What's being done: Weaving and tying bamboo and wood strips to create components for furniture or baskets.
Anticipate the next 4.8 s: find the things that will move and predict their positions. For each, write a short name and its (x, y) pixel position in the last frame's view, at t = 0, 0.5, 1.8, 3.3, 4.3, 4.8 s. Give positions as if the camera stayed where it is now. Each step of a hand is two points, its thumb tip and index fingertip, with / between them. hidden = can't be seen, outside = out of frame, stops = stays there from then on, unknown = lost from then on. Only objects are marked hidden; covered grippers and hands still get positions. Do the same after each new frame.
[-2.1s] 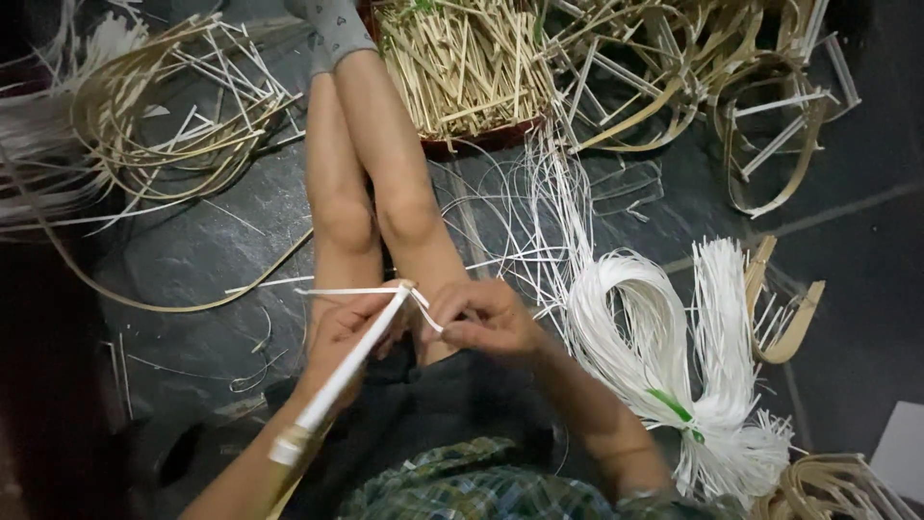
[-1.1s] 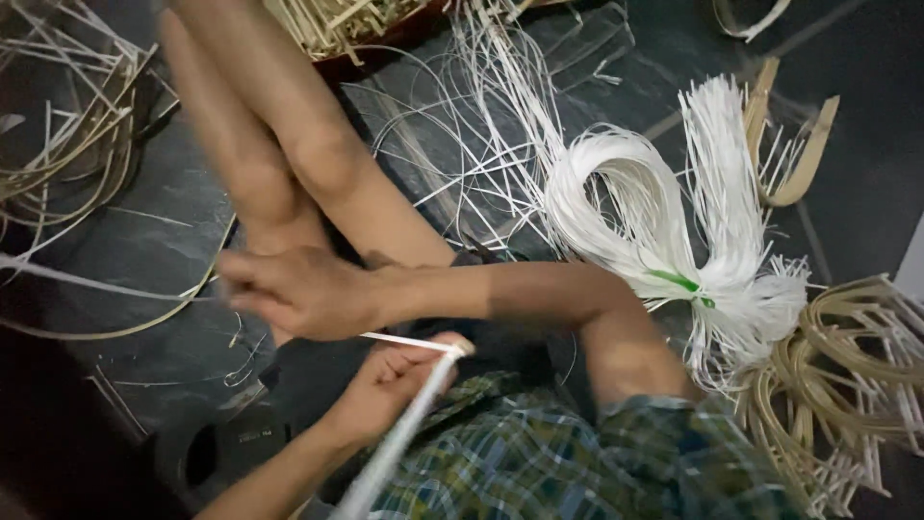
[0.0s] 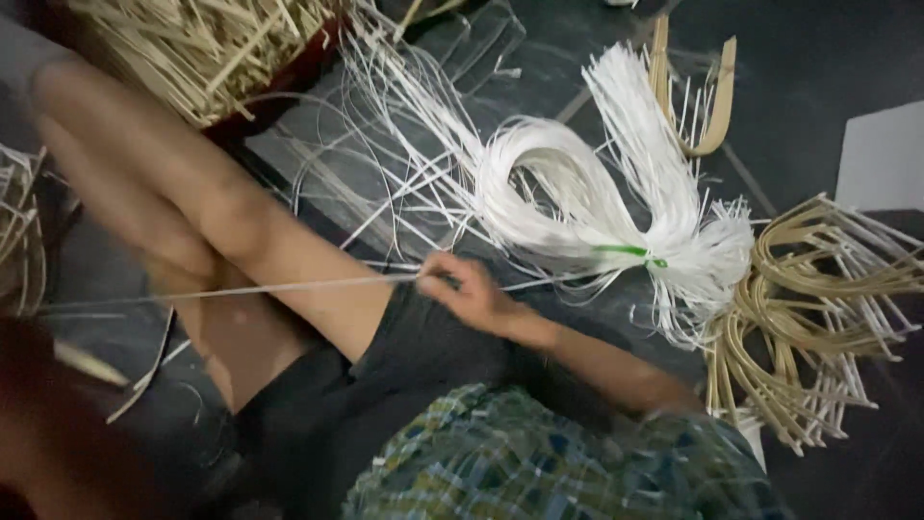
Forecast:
bent bamboo frame with white-wrapped crossbar: (79, 361) (72, 302) (162, 279) hidden hidden hidden
green-handled scissors: (443, 306) (451, 300) (391, 388) (490, 307) hidden hidden
long curved bamboo strip: (149, 376) (149, 376) (149, 376) outside outside outside
white binding strip: (245, 290) (218, 270) (350, 293) hidden hidden hidden
left hand: (271, 292)/(268, 285) (144, 441)/(133, 433) (314, 388)/(301, 359) (154, 353)/(136, 342) (225, 387)/(202, 357) (272, 356)/(261, 327)
right hand: (422, 290)/(422, 286) (469, 309)/(462, 288) (380, 404)/(376, 380) (492, 319)/(498, 303) (201, 147)/(169, 118) (203, 64)/(185, 48)

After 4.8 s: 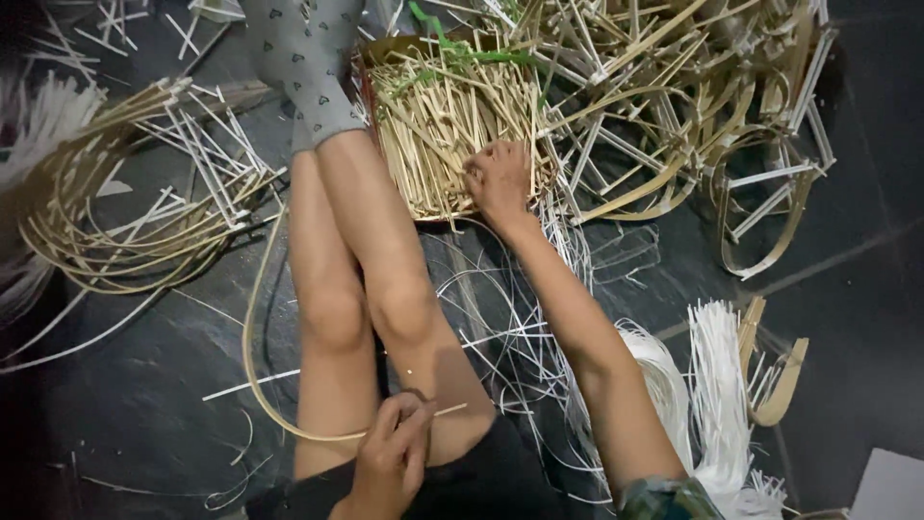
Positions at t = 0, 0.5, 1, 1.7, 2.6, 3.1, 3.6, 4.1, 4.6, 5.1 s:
long curved bamboo strip: (254, 378) (237, 385) (227, 390) (231, 367) (194, 433) (227, 436) (264, 440) (304, 443) (334, 424) (313, 433)
short bamboo stick: hidden hidden hidden (451, 100) (504, 174) (478, 243) (447, 328) (407, 435) (440, 499) (453, 475)
left hand: (419, 430)/(433, 404) (405, 419)/(415, 391) (401, 411)/(407, 390) (402, 401)/(411, 380) (377, 418)/(377, 397) unknown
right hand: (469, 178)/(468, 165) (462, 180)/(463, 171) (453, 134)/(454, 126) (449, 85)/(452, 80) (531, 148)/(525, 146) unknown

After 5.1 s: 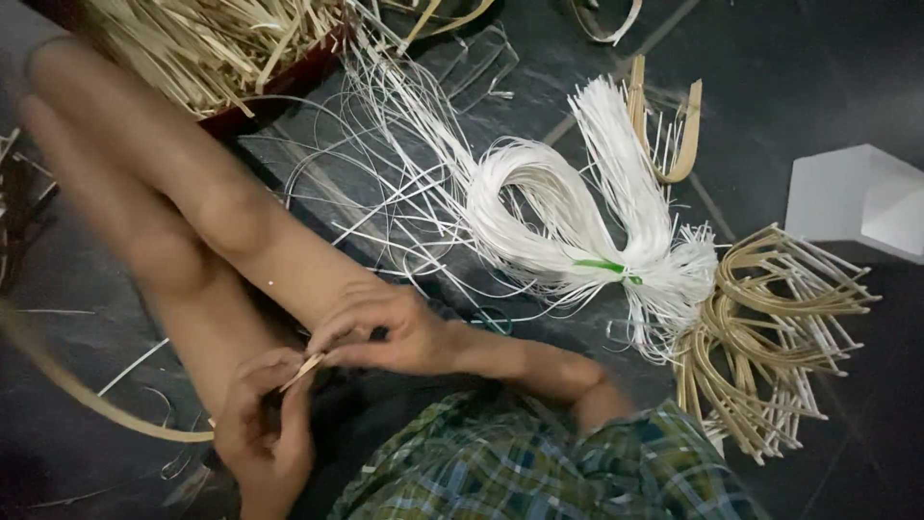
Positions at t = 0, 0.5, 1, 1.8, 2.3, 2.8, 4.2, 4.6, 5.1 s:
long curved bamboo strip: (94, 402) (65, 395) outside outside (10, 487) (10, 506) outside (53, 480) (51, 490)
short bamboo stick: (305, 370) (231, 345) (165, 362) (209, 416) (237, 451) (214, 456) (173, 463) (199, 437) (181, 465)
white binding strip: hidden (484, 174) (235, 117) (192, 325) (168, 371) (326, 382) (336, 406) (274, 355) (226, 357)
left hand: (296, 381)/(287, 373) (243, 356)/(241, 338) (175, 356)/(171, 342) outside (293, 423)/(298, 408) (263, 428)/(256, 414) (221, 411)/(215, 388) (244, 401)/(241, 391) (222, 417)/(221, 396)
right hand: (335, 357)/(320, 338) (483, 174)/(497, 175) (254, 143)/(247, 131) (408, 172)/(400, 162) (240, 375)/(230, 376) (209, 310)/(192, 317) (217, 396)/(202, 383) (252, 369)/(240, 357) (237, 347)/(255, 323)

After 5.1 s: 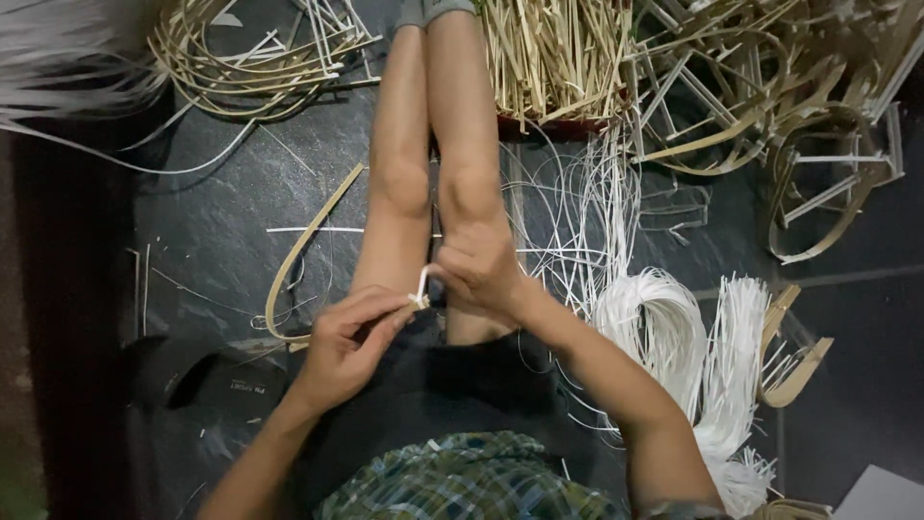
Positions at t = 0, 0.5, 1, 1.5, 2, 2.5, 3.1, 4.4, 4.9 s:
long curved bamboo strip: (280, 274) (246, 258) (194, 262) (128, 262) (174, 255) (124, 224) (313, 219) (298, 89) (458, 113)
short bamboo stick: (354, 325) (356, 323) (342, 326) (319, 325) (314, 332) (292, 297) hidden hidden (489, 142)
white binding strip: (424, 277) (431, 324) (433, 333) (420, 331) (445, 298) (466, 365) (415, 295) (555, 186) (412, 187)
left hand: (402, 315)/(411, 301) (415, 327)/(428, 309) (416, 327)/(427, 308) (400, 331)/(417, 300) (416, 347)/(407, 331) (402, 312)/(402, 285) (404, 324)/(407, 304) (53, 52)/(64, 29) (372, 200)/(380, 188)
right hand: (426, 275)/(450, 269) (429, 332)/(436, 331) (438, 351)/(429, 347) (433, 352)/(420, 351) (462, 284)/(459, 310) (433, 291)/(414, 296) (384, 285)/(388, 235) (739, 178)/(728, 164) (443, 220)/(448, 191)

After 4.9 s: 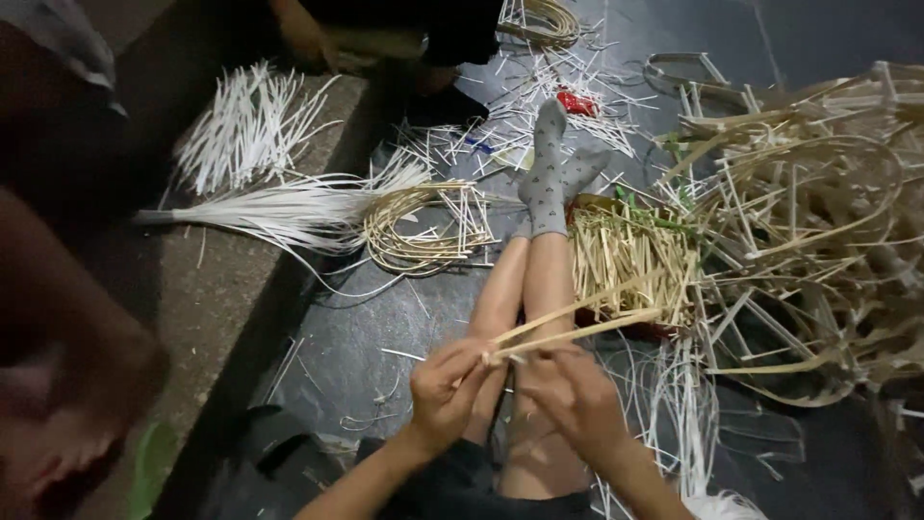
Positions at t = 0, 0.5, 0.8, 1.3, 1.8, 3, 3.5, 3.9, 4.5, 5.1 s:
long curved bamboo strip: (556, 313) (508, 341) (525, 336) (534, 330) (530, 330) (529, 334) (520, 341) (533, 333) (522, 340) (542, 332)
short bamboo stick: (575, 335) (536, 355) (586, 390) (537, 413) (536, 364) (518, 370) (573, 399) (526, 408) (526, 382) (546, 400)
white binding strip: (514, 358) (478, 417) (488, 418) (509, 382) (486, 426) (521, 369) (483, 422) (500, 385) (478, 430) (496, 389)
left hand: (488, 358)/(495, 352) (454, 403)/(461, 388) (480, 435)/(484, 420) (477, 421)/(481, 405) (460, 413)/(469, 399) (440, 403)/(448, 385) (471, 436)/(479, 418) (465, 428)/(475, 406) (455, 425)/(465, 402) (470, 427)/(477, 404)
right hand: (532, 391)/(539, 370) (494, 435)/(484, 434) (500, 414)/(510, 402) (528, 380)/(532, 364) (500, 450)/(497, 427) (520, 408)/(506, 387) (496, 418)/(501, 406) (516, 380)/(525, 372) (483, 455)/(481, 440) (502, 383)/(516, 380)

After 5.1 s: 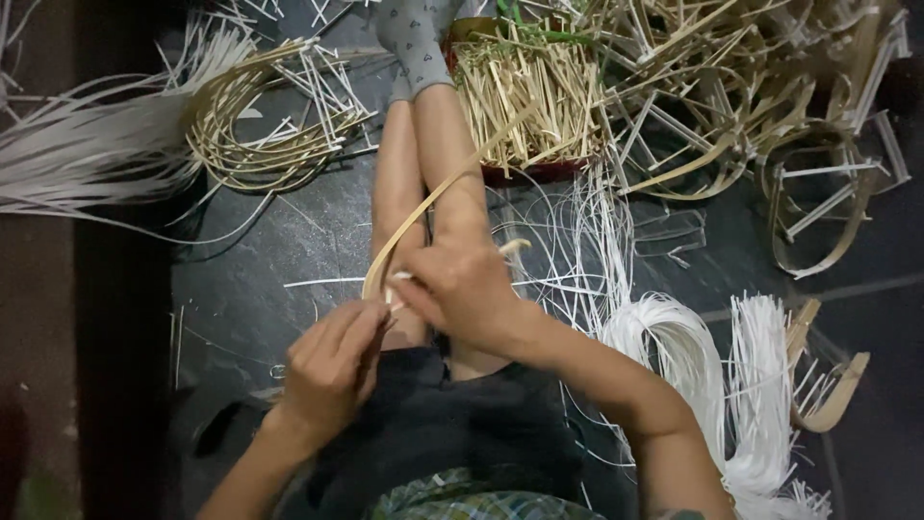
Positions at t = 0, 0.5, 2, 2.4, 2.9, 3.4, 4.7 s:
long curved bamboo strip: (430, 199) (440, 198) (367, 204) (400, 226) (380, 210) (372, 214) (330, 197)
short bamboo stick: (455, 274) (439, 241) (491, 254) (518, 289) (502, 272) (500, 273) (288, 170)
white binding strip: (396, 282) (446, 250) (437, 343) (442, 314) (450, 356) (456, 365) (505, 257)
left hand: (380, 330)/(378, 306) (355, 296)/(355, 274) (395, 302)/(397, 288) (400, 330)/(411, 308) (400, 316)/(404, 294) (407, 318)/(411, 298) (246, 238)/(250, 217)
right hand: (400, 274)/(415, 265) (473, 254)/(464, 239) (469, 366)/(456, 369) (476, 328)/(467, 331) (482, 380)/(471, 383) (481, 416)/(468, 427) (767, 297)/(768, 295)

